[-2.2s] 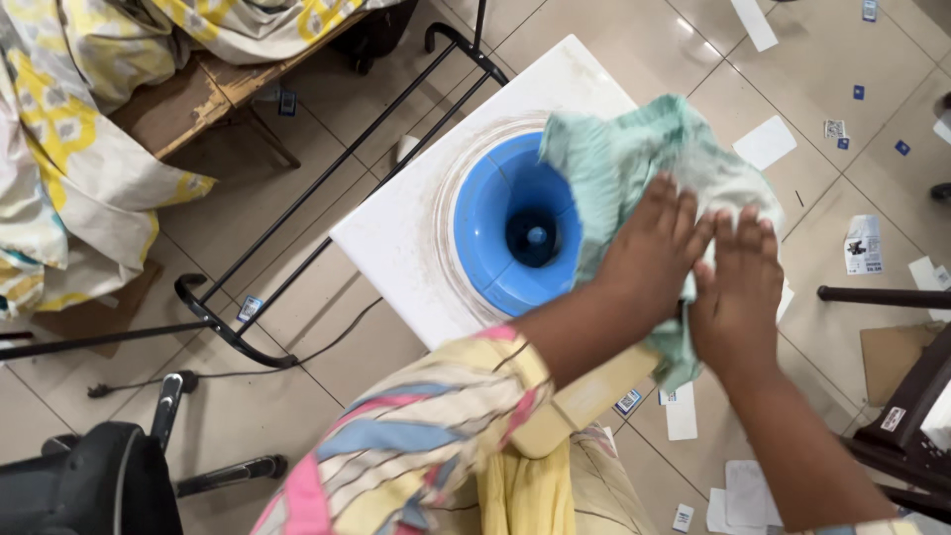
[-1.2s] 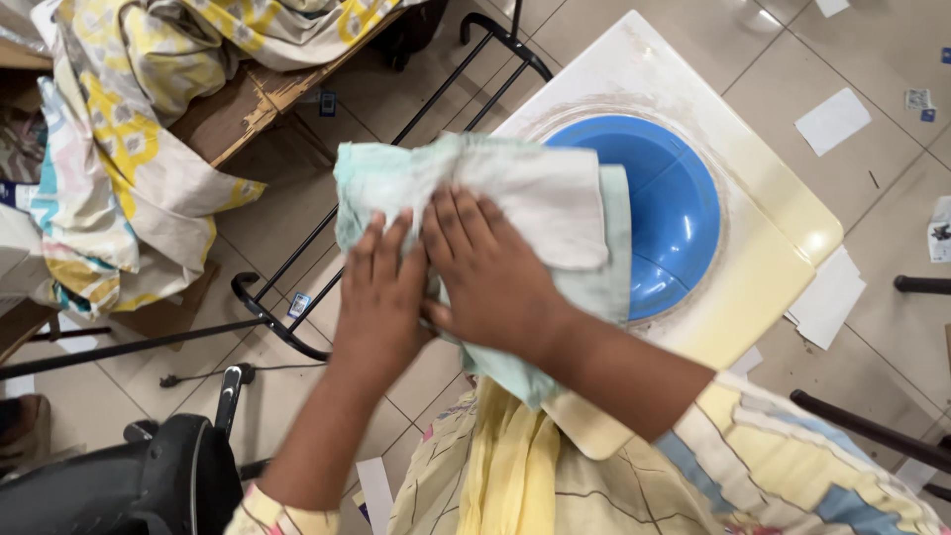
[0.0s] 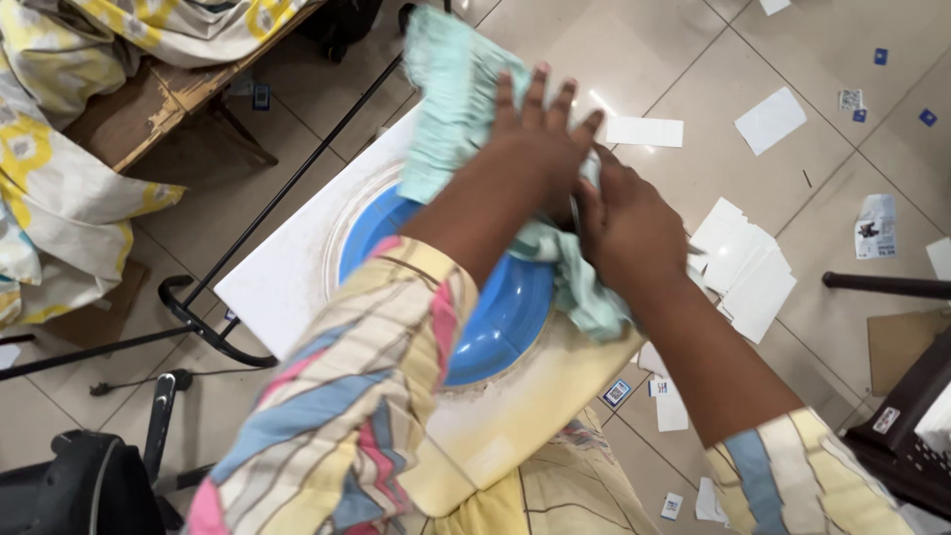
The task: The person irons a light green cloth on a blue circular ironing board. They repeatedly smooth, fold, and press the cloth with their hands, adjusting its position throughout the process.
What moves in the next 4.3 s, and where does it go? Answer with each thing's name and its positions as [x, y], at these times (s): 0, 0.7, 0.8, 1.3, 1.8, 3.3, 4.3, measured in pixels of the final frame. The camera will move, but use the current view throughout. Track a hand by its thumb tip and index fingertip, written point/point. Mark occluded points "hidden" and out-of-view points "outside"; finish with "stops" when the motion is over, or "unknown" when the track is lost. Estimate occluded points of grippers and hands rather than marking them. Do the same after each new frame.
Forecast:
light green cloth: [513, 166] [522, 312] [488, 350] [409, 391] [366, 249] [442, 362] [460, 201]
left hand: [576, 205]/[598, 109] [536, 442]/[555, 343] [500, 459]/[511, 380] [405, 503]/[363, 413] [384, 309]/[296, 208] [379, 491]/[449, 423] [405, 169]/[414, 104]
right hand: [581, 186]/[595, 144] [537, 396]/[567, 320] [494, 434]/[523, 350] [379, 478]/[377, 404] [327, 279]/[305, 199] [413, 465]/[462, 424] [399, 172]/[425, 94]

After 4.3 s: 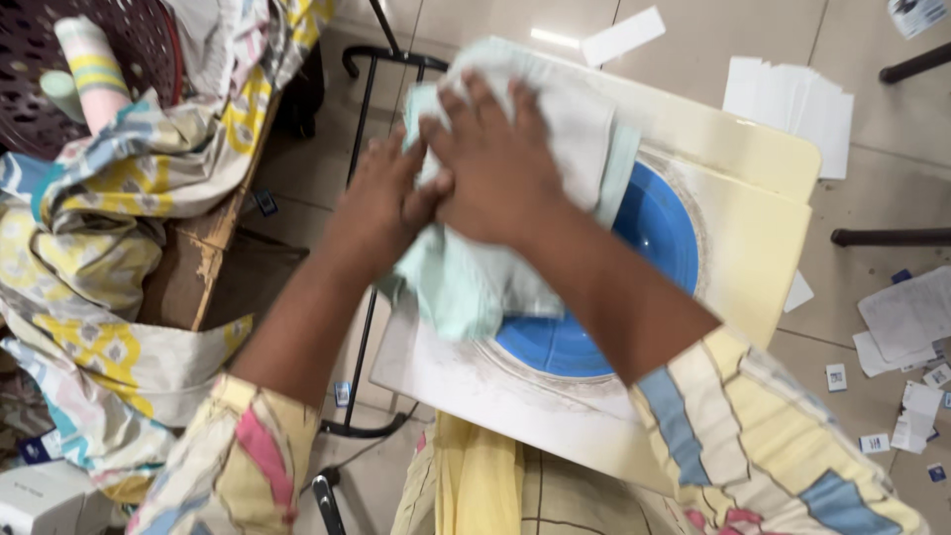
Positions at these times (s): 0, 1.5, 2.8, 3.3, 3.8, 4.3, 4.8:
light green cloth: [508, 186] [564, 370] [556, 207] [642, 178] [612, 279] [451, 393] [489, 307]
left hand: [450, 184]/[421, 128] [632, 524]/[614, 389] [507, 182]/[461, 106] [704, 136]/[644, 62] [691, 366]/[686, 250] [462, 481]/[428, 377] [493, 287]/[426, 213]
right hand: [444, 192]/[428, 112] [609, 466]/[632, 406] [502, 193]/[478, 100] [662, 150]/[663, 69] [651, 321]/[701, 262] [431, 464]/[446, 386] [450, 288]/[444, 203]

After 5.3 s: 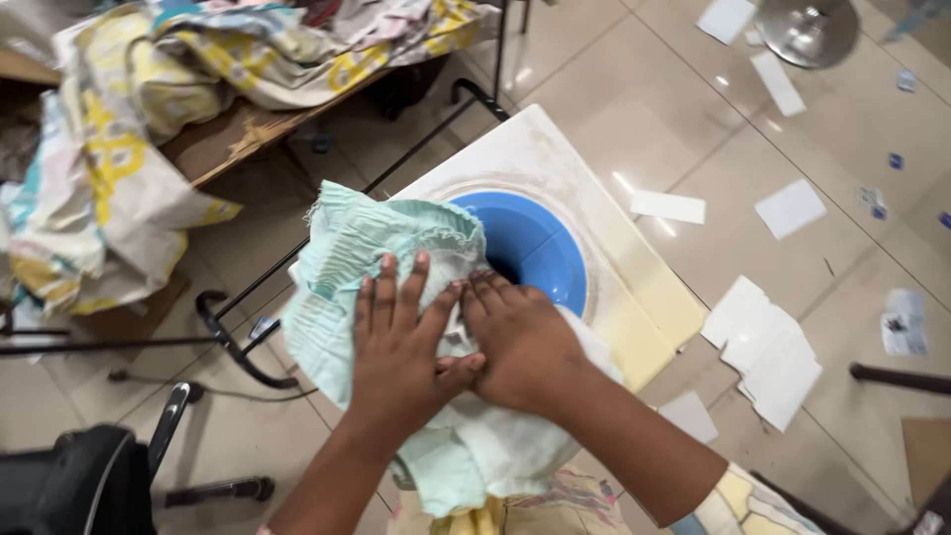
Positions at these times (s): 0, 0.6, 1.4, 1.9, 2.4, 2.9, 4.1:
light green cloth: [438, 339] [498, 334] [505, 246] [423, 265] [514, 196] [590, 300] [439, 312]
left hand: [485, 355]/[454, 283] [605, 410]/[540, 327] [547, 214]/[507, 178] [402, 247]/[359, 224] [519, 159]/[484, 125] [659, 335]/[623, 275] [419, 364]/[333, 358]
right hand: [455, 355]/[471, 284] [581, 363]/[576, 290] [549, 205]/[511, 160] [384, 233]/[376, 227] [517, 146]/[496, 123] [661, 307]/[646, 249] [368, 372]/[321, 337]

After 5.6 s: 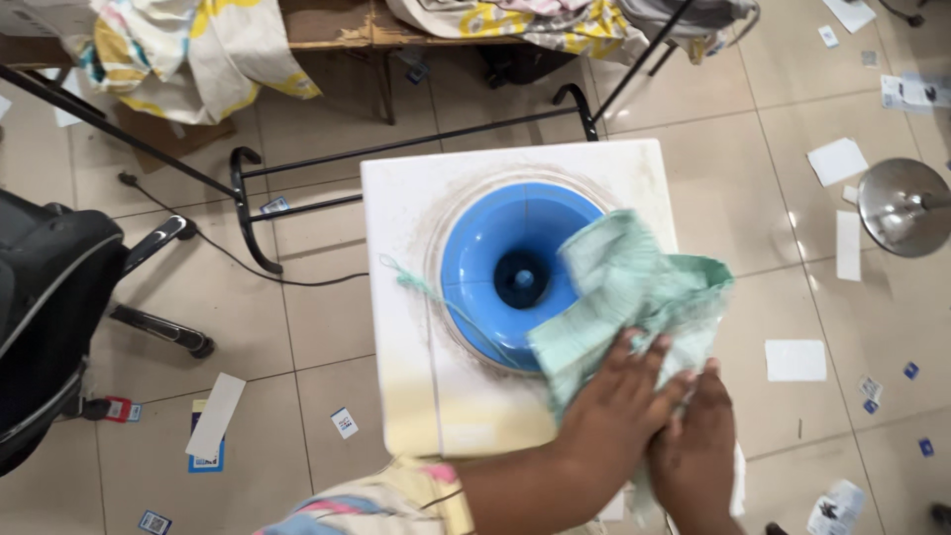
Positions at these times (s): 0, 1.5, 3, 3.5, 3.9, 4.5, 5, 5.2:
light green cloth: [636, 327] [513, 201] [515, 373] [505, 376] [499, 254] [547, 184] [621, 206] [643, 282]
left hand: [650, 425]/[691, 370] [519, 185]/[466, 120] [496, 452]/[499, 411] [488, 452]/[396, 359] [483, 292]/[392, 238] [542, 166]/[509, 108] [690, 258]/[685, 171] [703, 349]/[703, 253]
right hand: [664, 413]/[702, 367] [494, 162]/[484, 133] [512, 456]/[507, 385] [428, 447]/[391, 355] [427, 294]/[383, 233] [544, 135]/[533, 119] [698, 239]/[690, 194] [715, 327]/[703, 276]

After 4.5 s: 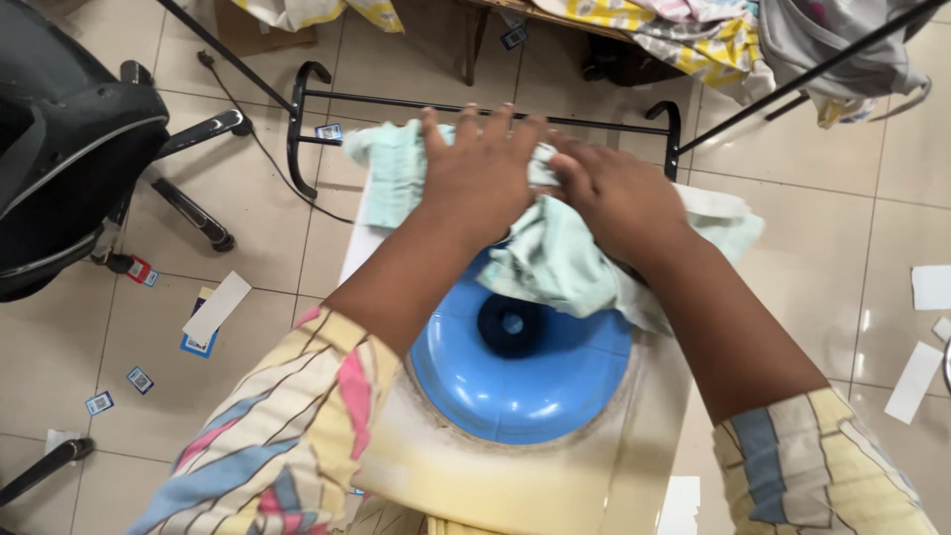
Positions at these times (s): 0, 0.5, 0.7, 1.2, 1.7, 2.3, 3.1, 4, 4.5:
light green cloth: [547, 215] [621, 269] [611, 363] [511, 453] [413, 423] [466, 216] [632, 236] [546, 418] [441, 405]
left hand: [549, 194]/[534, 116] [674, 358]/[710, 257] [646, 462]/[690, 359] outside/[494, 479] [379, 519]/[310, 413] [438, 295]/[341, 184] [638, 268]/[625, 152] [494, 518]/[536, 461] [402, 492]/[352, 392]
right hand: [557, 162]/[558, 137] [687, 344]/[704, 287] [664, 450]/[681, 384] outside/[508, 481] [317, 508]/[309, 396] [373, 279]/[359, 194] [640, 220]/[651, 199] [519, 492]/[576, 426] [351, 439]/[360, 355]

